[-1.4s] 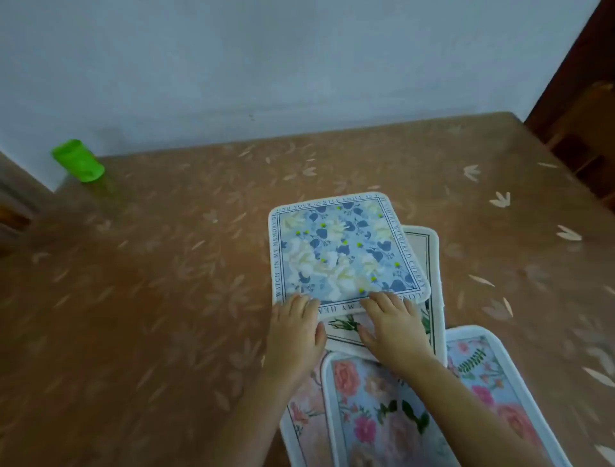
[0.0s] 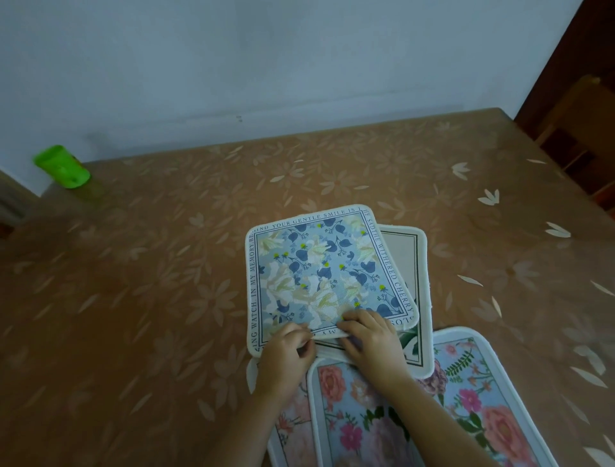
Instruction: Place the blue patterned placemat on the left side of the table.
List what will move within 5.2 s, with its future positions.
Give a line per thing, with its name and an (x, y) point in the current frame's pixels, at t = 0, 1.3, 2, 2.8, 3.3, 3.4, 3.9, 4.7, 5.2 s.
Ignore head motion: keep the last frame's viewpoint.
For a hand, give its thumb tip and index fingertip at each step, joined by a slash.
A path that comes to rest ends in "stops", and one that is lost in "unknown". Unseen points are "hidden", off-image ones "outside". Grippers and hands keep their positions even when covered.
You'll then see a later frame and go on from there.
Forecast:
blue floral placemat with lettered border: (325, 272) (158, 391) (19, 415) (47, 426) (85, 417) (92, 416) (89, 414) (93, 401) (91, 405)
left hand: (311, 342)/(313, 336) outside outside outside outside outside outside outside outside
right hand: (342, 343)/(341, 331) outside outside outside (147, 464)/(139, 466) (154, 458)/(153, 455) outside outside outside

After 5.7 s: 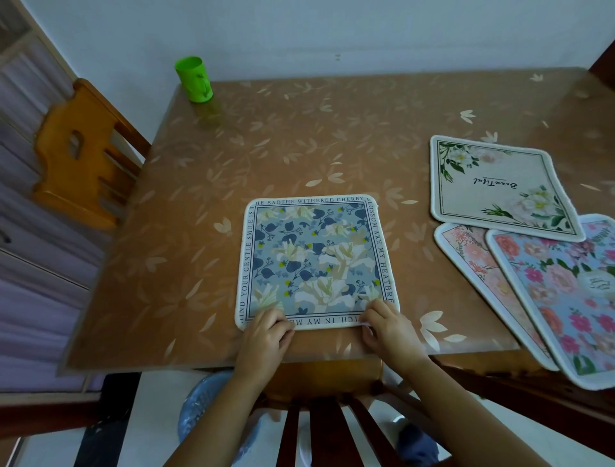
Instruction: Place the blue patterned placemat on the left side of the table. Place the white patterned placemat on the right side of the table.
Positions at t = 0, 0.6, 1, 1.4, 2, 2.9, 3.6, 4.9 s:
white floral placemat reading 'Beautiful': (500, 184) (500, 184) (500, 184) (500, 184) (500, 184) (500, 184) (502, 184) (566, 227)
left hand: (292, 333)/(291, 327) (292, 331)/(290, 327) (292, 333)/(291, 328) (298, 336)/(294, 327) (381, 313)/(376, 294) (549, 259)/(549, 241) (519, 242)/(513, 229) (600, 251)/(600, 248)
right hand: (367, 333)/(366, 326) (366, 327)/(366, 322) (368, 339)/(367, 330) (361, 328)/(364, 318) (430, 298)/(430, 274) (604, 260)/(603, 238) (540, 243)/(539, 227) outside

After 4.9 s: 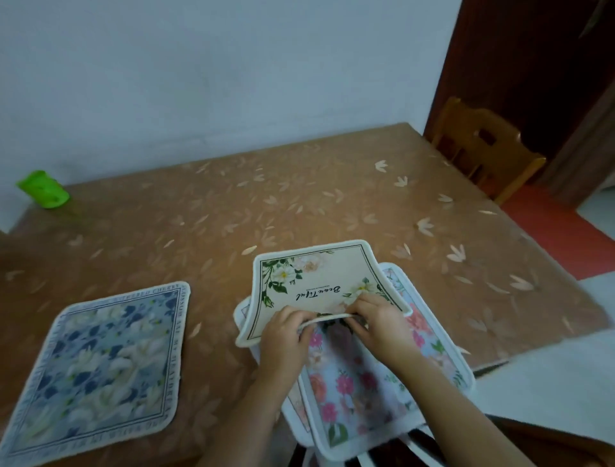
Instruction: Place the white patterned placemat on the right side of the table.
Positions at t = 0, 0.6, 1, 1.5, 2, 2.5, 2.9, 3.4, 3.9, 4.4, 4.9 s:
white floral placemat reading 'Beautiful': (319, 292) (351, 387) (461, 381) outside outside outside outside outside (539, 92) (462, 108) (385, 125)
left hand: (315, 321)/(315, 318) (329, 436)/(330, 430) (454, 428)/(460, 427) outside outside outside outside outside (560, 40)/(583, 27) (480, 49)/(488, 44) (410, 122)/(410, 116)
right hand: (346, 311)/(351, 313) (398, 436)/(393, 427) (563, 446)/(554, 436) outside outside outside outside outside (566, 18)/(567, 19) (475, 32)/(478, 32) (396, 103)/(397, 101)

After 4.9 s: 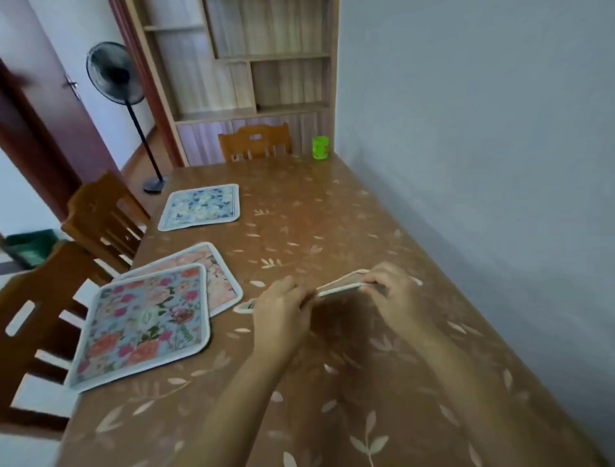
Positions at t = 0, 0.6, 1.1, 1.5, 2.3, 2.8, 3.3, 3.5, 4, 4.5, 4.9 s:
white floral placemat reading 'Beautiful': (332, 287) (332, 354) (331, 361) (333, 359) (351, 355) (374, 360) (374, 361) (347, 373) (319, 394) (333, 385) (348, 384)
left hand: (311, 302)/(313, 295) (331, 421)/(329, 416) (335, 449)/(333, 438) (308, 460)/(315, 443) (351, 448)/(357, 436) (395, 426)/(397, 421) (378, 425)/(380, 422) (361, 427)/(363, 432) (352, 442)/(350, 438) (327, 461)/(327, 458) (367, 455)/(372, 452)
right hand: (363, 287)/(359, 285) (370, 413)/(370, 407) (376, 426)/(374, 420) (379, 418)/(376, 411) (375, 425)/(372, 421) (406, 424)/(403, 420) (426, 426)/(425, 425) (410, 420)/(408, 415) (368, 431)/(368, 430) (382, 427)/(381, 424) (383, 439)/(382, 436)

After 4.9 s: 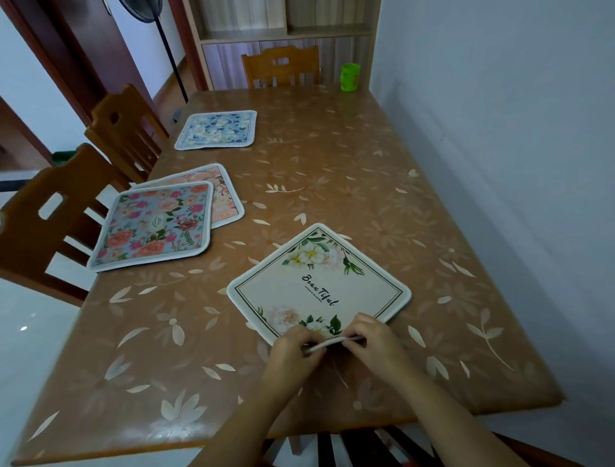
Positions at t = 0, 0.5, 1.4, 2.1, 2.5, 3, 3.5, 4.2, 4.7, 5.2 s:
white floral placemat reading 'Beautiful': (318, 289) (333, 286) (344, 286) (329, 297) (330, 299) (330, 307) stops
left hand: (324, 346)/(328, 343) (343, 343)/(345, 339) (327, 340)/(329, 336) (317, 365)/(322, 354) (291, 375)/(294, 369) (294, 385)/(297, 381) (293, 383)/(295, 382) (293, 385)/(293, 381) (325, 384)/(317, 333) (330, 313)/(318, 272)
right hand: (342, 338)/(341, 336) (360, 342)/(361, 344) (382, 351)/(383, 348) (396, 363)/(393, 366) (395, 365)/(392, 364) (400, 371)/(397, 370) (403, 372)/(398, 368) (404, 376)/(403, 372) (348, 364)/(355, 320) (324, 304)/(324, 270)

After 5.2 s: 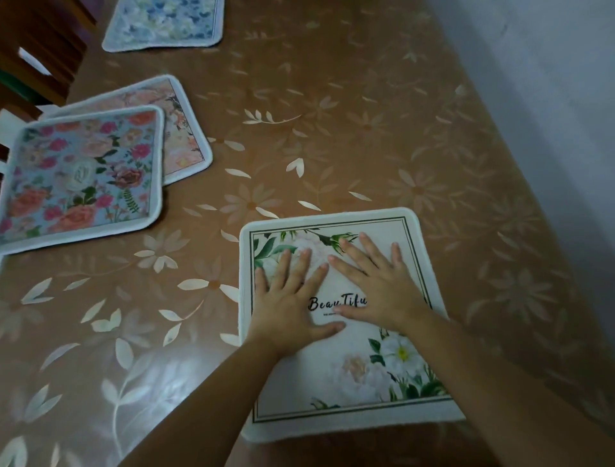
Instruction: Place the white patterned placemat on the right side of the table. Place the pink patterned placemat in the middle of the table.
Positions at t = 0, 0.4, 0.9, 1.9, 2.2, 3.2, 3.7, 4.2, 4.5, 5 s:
left hand: (341, 321)/(323, 259) (334, 267)/(314, 223) (334, 364)/(318, 309) (191, 459)/(183, 418) outside outside outside outside outside outside
right hand: (332, 305)/(331, 252) (341, 252)/(345, 216) (355, 336)/(367, 290) (241, 425)/(242, 372) outside/(40, 459) outside outside outside outside outside

